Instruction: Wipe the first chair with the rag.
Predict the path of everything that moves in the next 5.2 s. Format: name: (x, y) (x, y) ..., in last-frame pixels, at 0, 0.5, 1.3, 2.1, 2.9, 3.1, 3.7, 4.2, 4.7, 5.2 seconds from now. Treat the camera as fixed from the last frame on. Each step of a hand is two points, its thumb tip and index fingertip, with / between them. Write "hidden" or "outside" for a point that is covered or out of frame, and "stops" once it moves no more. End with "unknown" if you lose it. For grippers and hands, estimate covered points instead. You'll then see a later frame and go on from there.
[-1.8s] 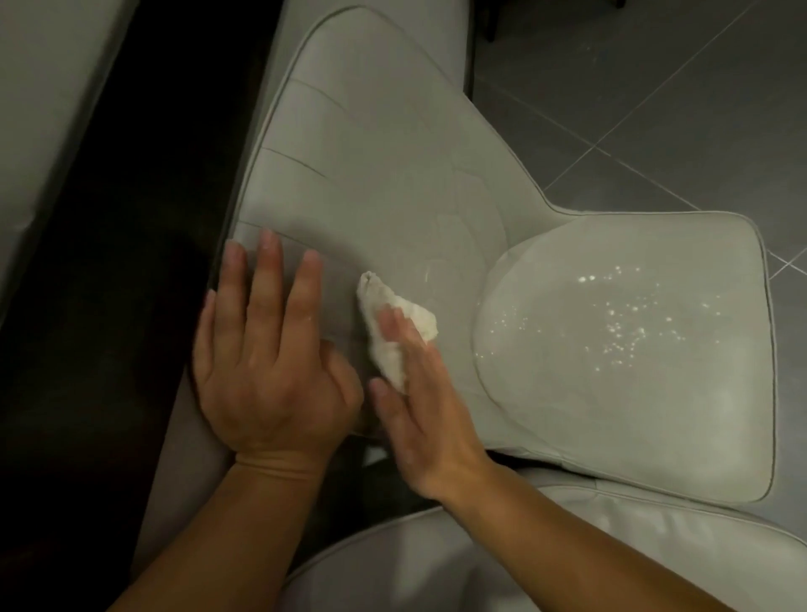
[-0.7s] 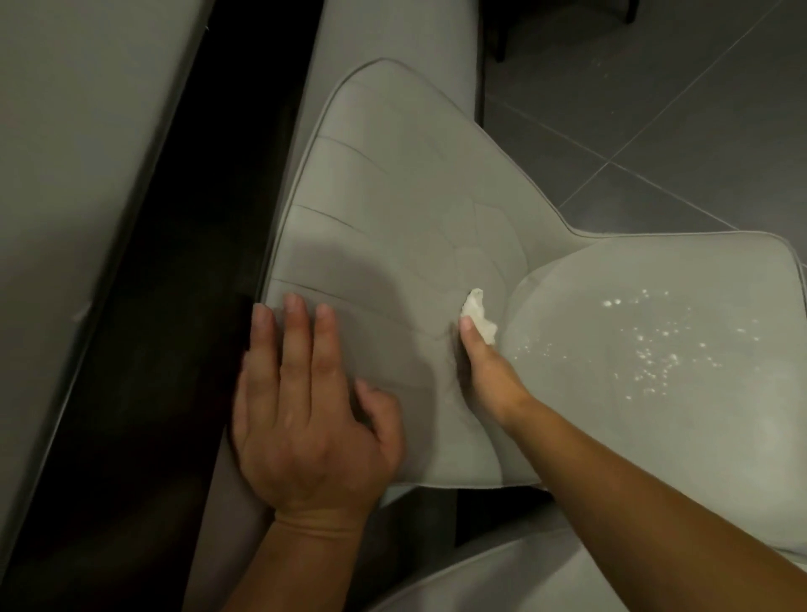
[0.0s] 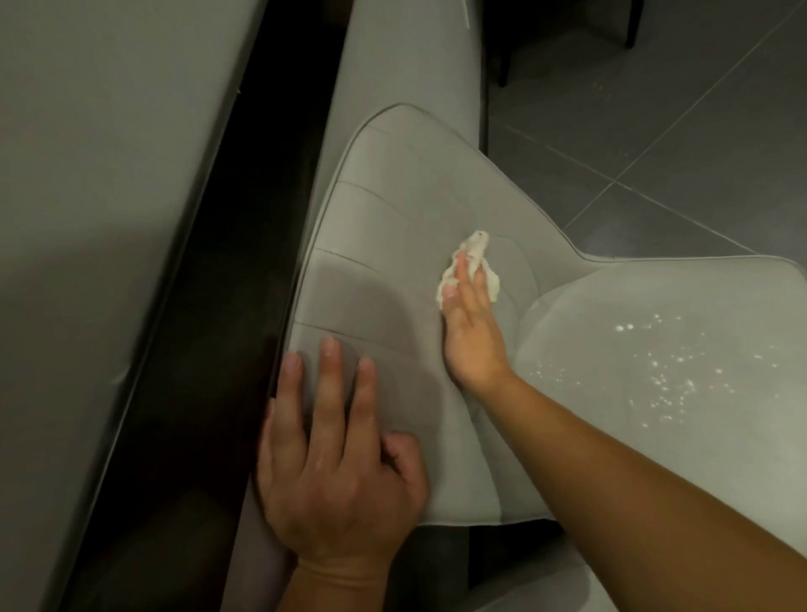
small white rag: (469, 269) (351, 222) (475, 195) (500, 332) (520, 290) (486, 200) (497, 417) (526, 445) (700, 400) (651, 298)
left hand: (373, 420)/(360, 364) (373, 417)/(369, 371) (372, 420)/(358, 359) (377, 419)/(358, 361) (376, 422)/(357, 364) (377, 420)/(358, 360) (370, 423)/(357, 364) (382, 408)/(377, 336) (578, 469)/(537, 406) (635, 479)/(580, 443)
right hand: (450, 285)/(457, 250) (348, 265)/(324, 217) (445, 225)/(456, 181) (484, 338)/(484, 326) (514, 297)/(513, 287) (475, 214)/(479, 194) (492, 442)/(486, 429) (527, 453)/(531, 467) (701, 390)/(691, 403) (655, 314)/(649, 296)

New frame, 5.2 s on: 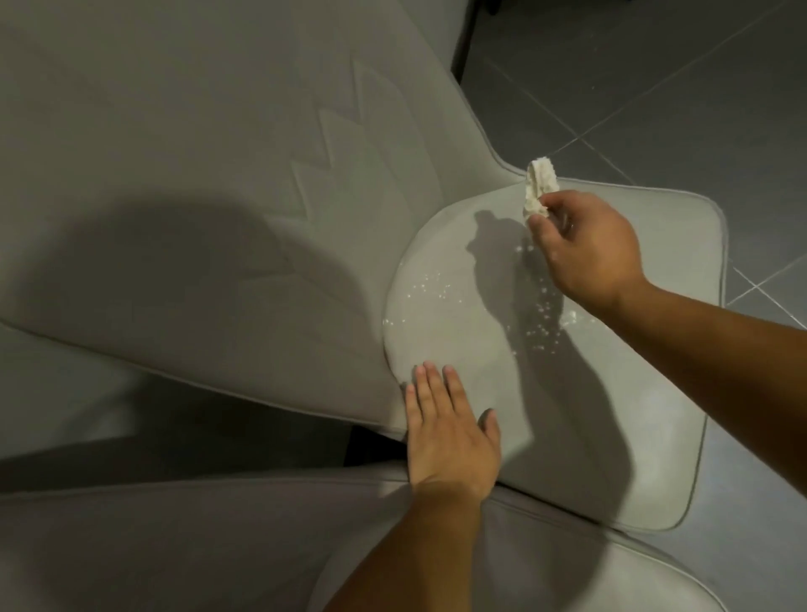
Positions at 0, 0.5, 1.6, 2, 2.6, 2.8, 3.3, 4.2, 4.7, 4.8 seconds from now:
small white rag: (541, 192) (494, 183) (427, 235) (406, 327) (453, 279) (446, 282) (476, 259) (447, 343) (515, 235) (515, 250)
left hand: (486, 405)/(440, 363) (499, 405)/(448, 378) (526, 513)/(500, 445) (513, 502)/(491, 436) (515, 505)/(494, 440) (515, 505)/(493, 439) (521, 523)/(499, 457) (516, 516)/(493, 449) (521, 513)/(495, 444) (519, 512)/(489, 441)
right hand: (538, 208)/(542, 194) (466, 210)/(476, 194) (419, 241)/(427, 198) (397, 362)/(381, 341) (445, 281)/(451, 268) (444, 299)/(448, 273) (469, 273)/(484, 259) (466, 357)/(439, 340) (486, 284)/(481, 244) (488, 298)/(480, 262)

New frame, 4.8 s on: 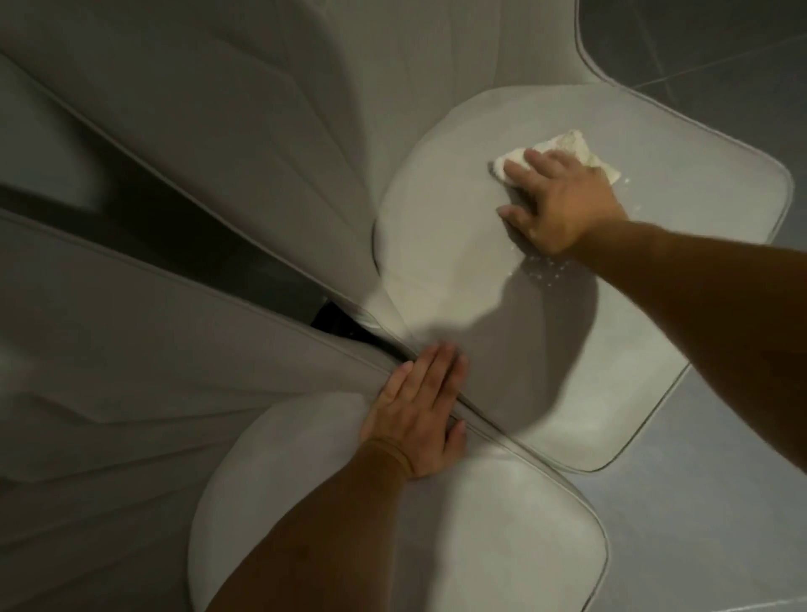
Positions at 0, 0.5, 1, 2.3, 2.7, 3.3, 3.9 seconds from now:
small white rag: (557, 160) (545, 316) (570, 112) (697, 207) (632, 110) (569, 162) (551, 287)
left hand: (456, 422)/(451, 352) (458, 257)/(430, 221) (473, 244)/(456, 191) (473, 236)/(451, 180) stops
right hand: (505, 207)/(512, 165) (552, 340)/(542, 280) (576, 141)/(581, 103) (695, 240)/(704, 201) (635, 125)/(645, 83) (599, 186)/(579, 157) (572, 308)/(546, 292)

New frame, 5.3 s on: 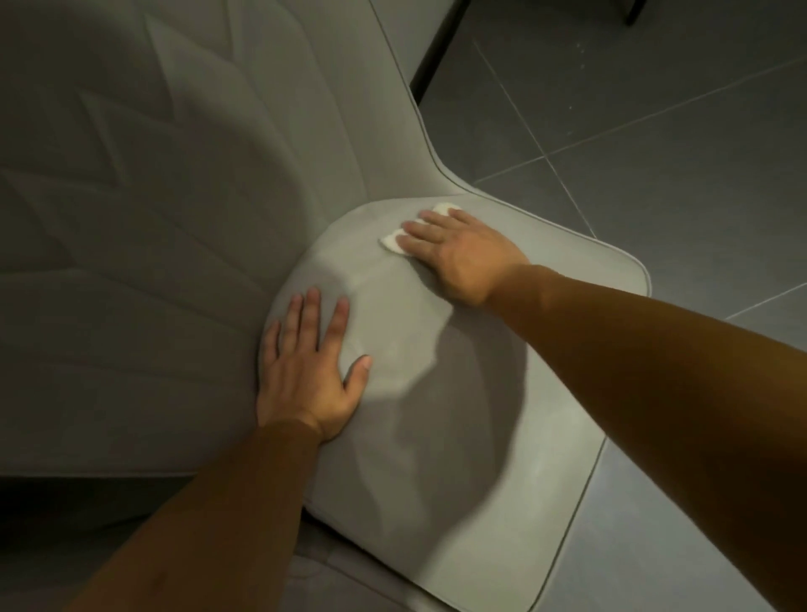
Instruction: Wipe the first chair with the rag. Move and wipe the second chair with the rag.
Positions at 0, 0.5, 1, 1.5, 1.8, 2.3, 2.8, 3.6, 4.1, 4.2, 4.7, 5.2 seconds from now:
small white rag: (417, 231) (634, 323) (562, 331) (558, 385) (485, 453) (468, 440) (395, 562) hidden hidden hidden hidden hidden
left hand: (361, 357)/(337, 301) (363, 356)/(335, 303) (363, 358)/(336, 303) (362, 350)/(338, 298) (349, 373)/(332, 318) (346, 483)/(345, 430) (329, 592)/(345, 520) unknown
right hand: (427, 260)/(398, 234) (641, 372)/(635, 316) (562, 375)/(554, 329) (566, 418)/(548, 375) (484, 489)/(467, 440) (474, 472)/(458, 423) (397, 593)/(384, 537) unknown

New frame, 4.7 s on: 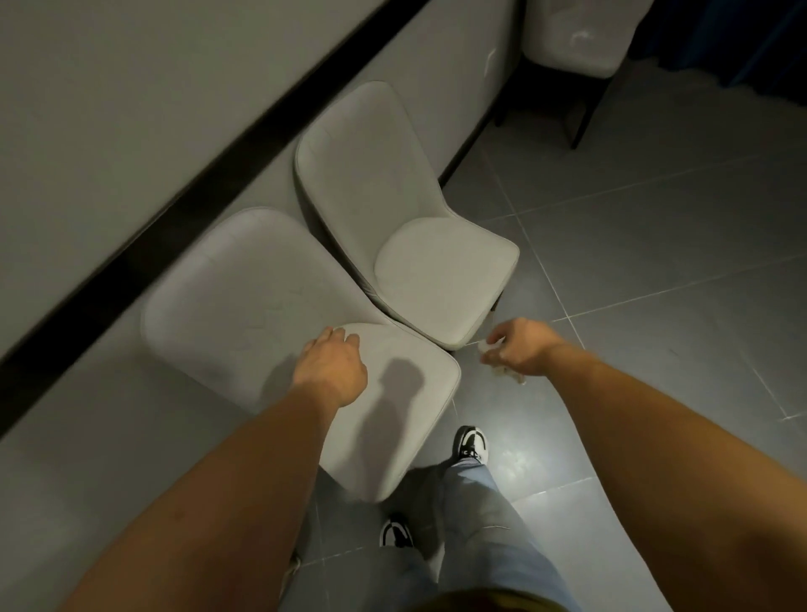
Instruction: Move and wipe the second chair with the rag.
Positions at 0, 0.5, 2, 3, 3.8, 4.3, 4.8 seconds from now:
small white rag: (501, 361) (621, 371) (781, 60) outside outside outside outside
left hand: (355, 359)/(349, 339) (437, 321)/(428, 298) (633, 47)/(617, 31) outside outside outside outside
right hand: (480, 358)/(486, 348) (595, 355)/(597, 344) (758, 46)/(759, 50) outside outside outside outside

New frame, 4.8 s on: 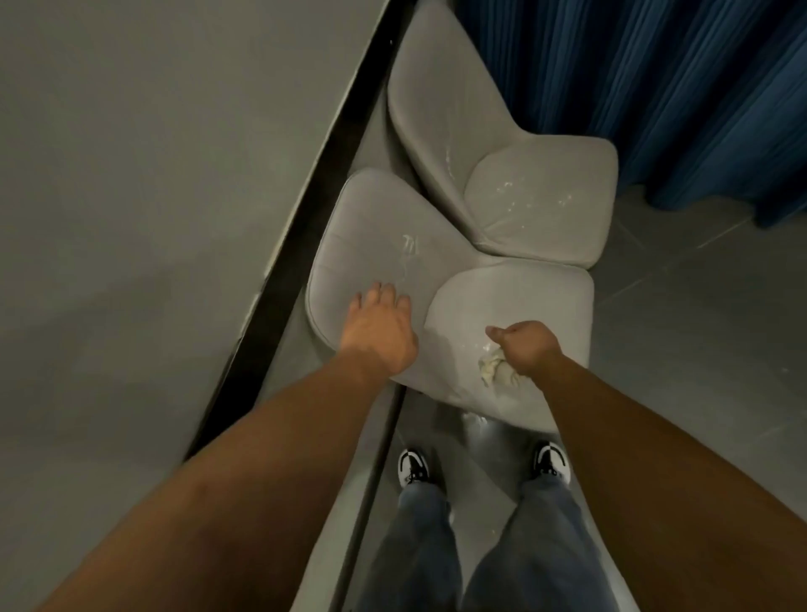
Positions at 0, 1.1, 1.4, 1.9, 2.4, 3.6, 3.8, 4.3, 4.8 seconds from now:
small white rag: (497, 368) (367, 313) (342, 293) (387, 320) (363, 296) (411, 331) (376, 302) (401, 268) (404, 283)
left hand: (412, 327)/(402, 293) (384, 245)/(391, 212) (384, 233)/(396, 206) (388, 226)/(398, 192) (390, 215)/(399, 185) (395, 208)/(400, 173) stops
right hand: (488, 323)/(503, 354) (363, 312)/(368, 302) (337, 292)/(348, 279) (383, 317)/(387, 314) (360, 295)/(364, 285) (411, 323)/(411, 331) (371, 302)/(375, 294) (401, 265)/(404, 265) (405, 279)/(403, 285)

